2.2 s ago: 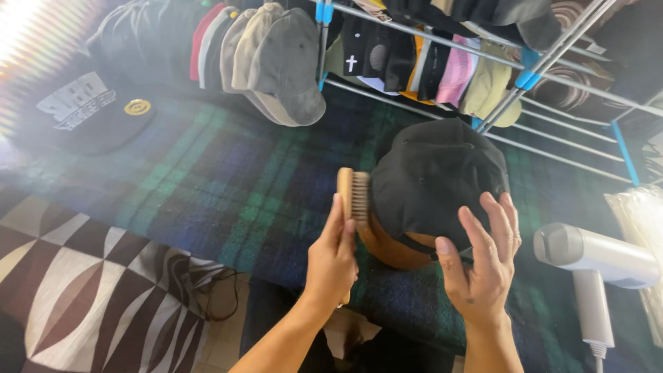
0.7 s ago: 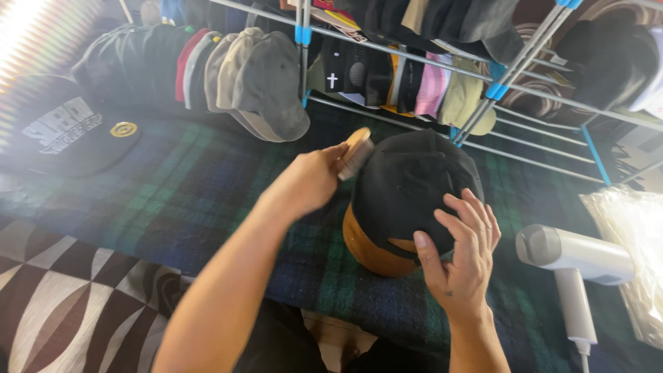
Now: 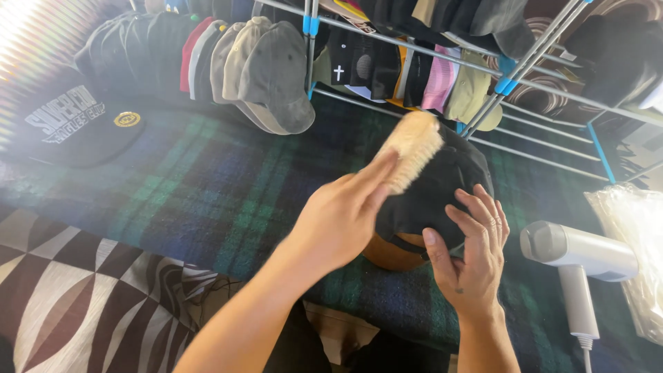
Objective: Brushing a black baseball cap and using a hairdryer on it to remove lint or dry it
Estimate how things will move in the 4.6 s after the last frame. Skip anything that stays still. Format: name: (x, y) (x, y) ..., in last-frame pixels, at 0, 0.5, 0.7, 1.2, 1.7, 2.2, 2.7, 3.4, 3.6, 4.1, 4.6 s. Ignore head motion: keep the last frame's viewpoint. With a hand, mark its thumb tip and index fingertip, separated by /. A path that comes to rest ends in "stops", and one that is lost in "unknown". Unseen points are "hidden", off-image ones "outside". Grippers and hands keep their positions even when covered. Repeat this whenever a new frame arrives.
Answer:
wooden bristle brush: (398, 166) (347, 222) (331, 224) (523, 222) (519, 183) (498, 234) (529, 248) (526, 276) stops
left hand: (374, 189)/(379, 150) (341, 247)/(337, 210) (336, 249)/(312, 212) (387, 236)/(365, 192) (389, 229)/(370, 185) (387, 230)/(367, 184) (371, 222)/(354, 185) (404, 204)/(387, 133) (408, 224)/(389, 137) (407, 236)/(388, 136) (406, 237)/(387, 136)
right hand: (431, 231)/(449, 209) (433, 234)/(449, 215) (409, 297)/(408, 287) (521, 265)/(520, 240) (546, 195)/(526, 201) (505, 242)/(482, 248) (520, 265)/(526, 268) (487, 209)/(485, 156) (475, 229)/(488, 163) (445, 254)/(488, 168) (445, 255)/(492, 169)

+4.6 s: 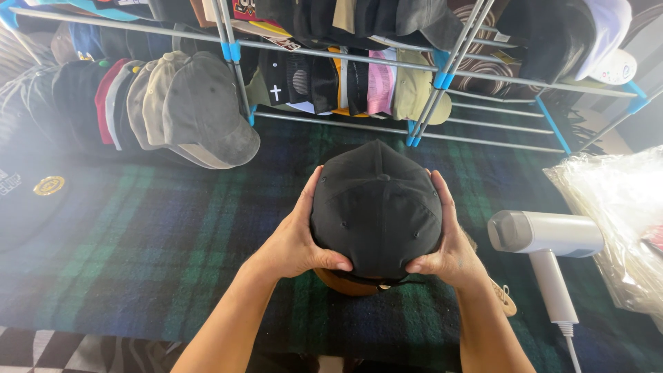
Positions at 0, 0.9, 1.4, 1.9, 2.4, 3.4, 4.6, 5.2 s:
wooden bristle brush: (491, 283) (478, 263) (493, 153) (406, 164) (446, 151) (479, 258) hidden hidden
white handheld dryer / steamer: (543, 243) (543, 243) (543, 243) (543, 243) (543, 243) (543, 243) (471, 262) (198, 154)
black baseball cap: (376, 210) (374, 206) (373, 207) (371, 211) (374, 208) (370, 203) (363, 222) (363, 222)
left hand: (355, 269)/(321, 161) (397, 295)/(394, 263) (390, 282)/(391, 267) (390, 284)/(390, 267) (391, 285)/(390, 265) (390, 294)/(383, 268) outside/(453, 304) (220, 208)/(214, 185)
right hand: (403, 276)/(438, 173) (483, 285)/(490, 248) (509, 181)/(510, 148) (445, 168)/(418, 146) (465, 163)/(458, 137) (485, 261)/(480, 265) (447, 347)/(460, 320) (436, 220)/(442, 191)

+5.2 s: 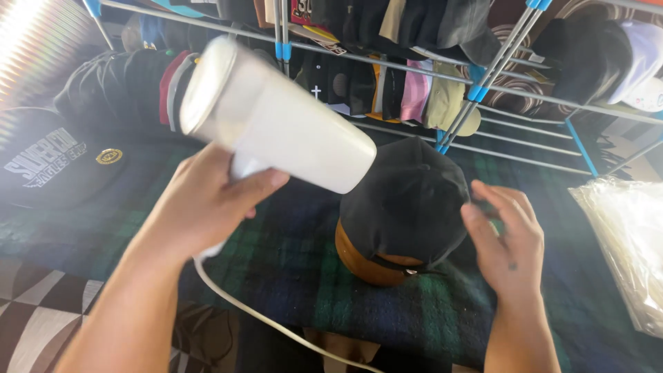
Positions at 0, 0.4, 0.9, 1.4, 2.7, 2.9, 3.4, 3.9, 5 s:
white handheld dryer / steamer: (271, 126) (347, 107) (397, 106) (309, 133) (289, 211) (280, 212) (361, 97) (410, 96) (291, 216)
black baseball cap: (404, 203) (404, 198) (395, 205) (397, 203) (396, 205) (397, 204) (399, 206) (396, 208) (386, 208)
left hand: (283, 175)/(272, 159) (338, 145)/(323, 123) (366, 140)/(347, 116) (304, 166)/(291, 157) (289, 226)/(282, 233) (281, 229)/(267, 238) (341, 143)/(321, 132) (370, 131)/(354, 114) (287, 232)/(279, 246)
right hand: (465, 211)/(472, 186) (464, 173)/(453, 160) (462, 172)/(447, 156) (468, 175)/(450, 157) (472, 175)/(451, 156) (471, 173)/(452, 154) (467, 174)/(450, 155) stops

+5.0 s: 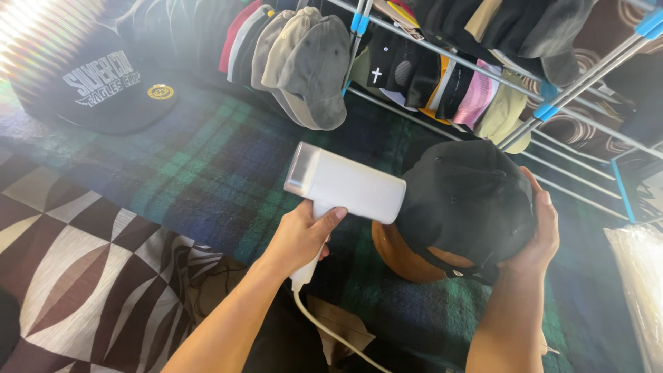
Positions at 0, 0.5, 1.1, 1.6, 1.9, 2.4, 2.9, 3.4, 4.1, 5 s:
white handheld dryer / steamer: (340, 193) (429, 139) (598, 183) (388, 235) (376, 244) (353, 243) (347, 253) (312, 267) (366, 245) (333, 266)
black baseball cap: (464, 205) (468, 204) (477, 244) (474, 201) (470, 201) (467, 201) (467, 202) (462, 201) (468, 202) (463, 202)
left hand: (341, 207)/(326, 220) (422, 199)/(388, 159) (522, 232)/(488, 192) (382, 271)/(368, 249) (391, 276)/(376, 243) (372, 275)/(359, 248) (366, 287)/(354, 265) (342, 304)/(327, 279) (385, 279)/(373, 246) (356, 296)/(352, 285)
right hand: (544, 192)/(521, 169) (545, 198)/(523, 173) (535, 201)/(516, 187) (544, 200)/(524, 175) stops

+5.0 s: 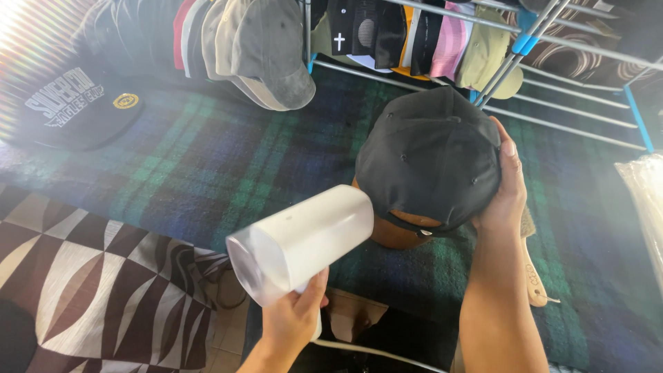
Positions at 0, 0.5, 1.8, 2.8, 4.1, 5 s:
white handheld dryer / steamer: (300, 242) (302, 189) (580, 93) (426, 281) (321, 224) (357, 51)
black baseball cap: (429, 157) (432, 157) (440, 198) (439, 153) (431, 155) (425, 158)
left hand: (326, 268)/(324, 258) (325, 205)/(321, 228) (466, 145)/(469, 128) (373, 294)/(364, 259) (341, 253)/(324, 221) (362, 99)/(343, 81)
right hand: (509, 144)/(489, 122) (507, 144)/(492, 118) (488, 143)/(483, 123) (510, 142)/(491, 119) (507, 142)/(488, 118) (500, 144)/(489, 116)

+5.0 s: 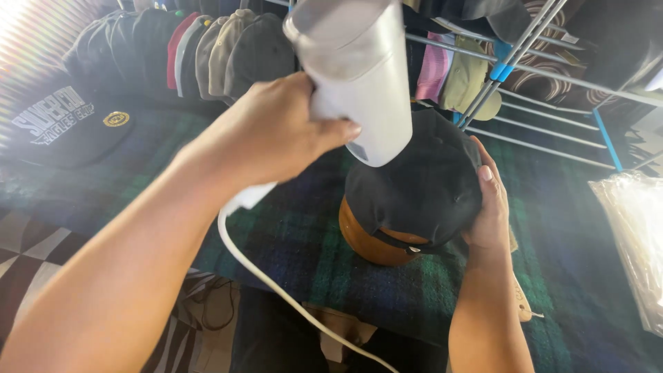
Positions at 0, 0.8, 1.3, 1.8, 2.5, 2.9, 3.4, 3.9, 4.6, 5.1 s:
white handheld dryer / steamer: (350, 83) (299, 163) (271, 161) (642, 217) (520, 133) (532, 147) (514, 285) (519, 307) (585, 144) (529, 187)
left hand: (355, 128)/(337, 109) (300, 175)/(294, 191) (293, 198)/(279, 223) (538, 323)/(537, 224) (362, 190)/(359, 154) (362, 197)/(353, 159) (360, 195)/(353, 156) (361, 198)/(354, 158) stops
right hand: (484, 168)/(473, 140) (489, 169)/(478, 137) (535, 173)/(527, 155) (533, 271)/(541, 210) (530, 173)/(518, 157) (525, 208)/(545, 204) (535, 357)/(552, 345) (499, 358)/(498, 346) (595, 177)/(582, 180) (547, 196)/(517, 208)

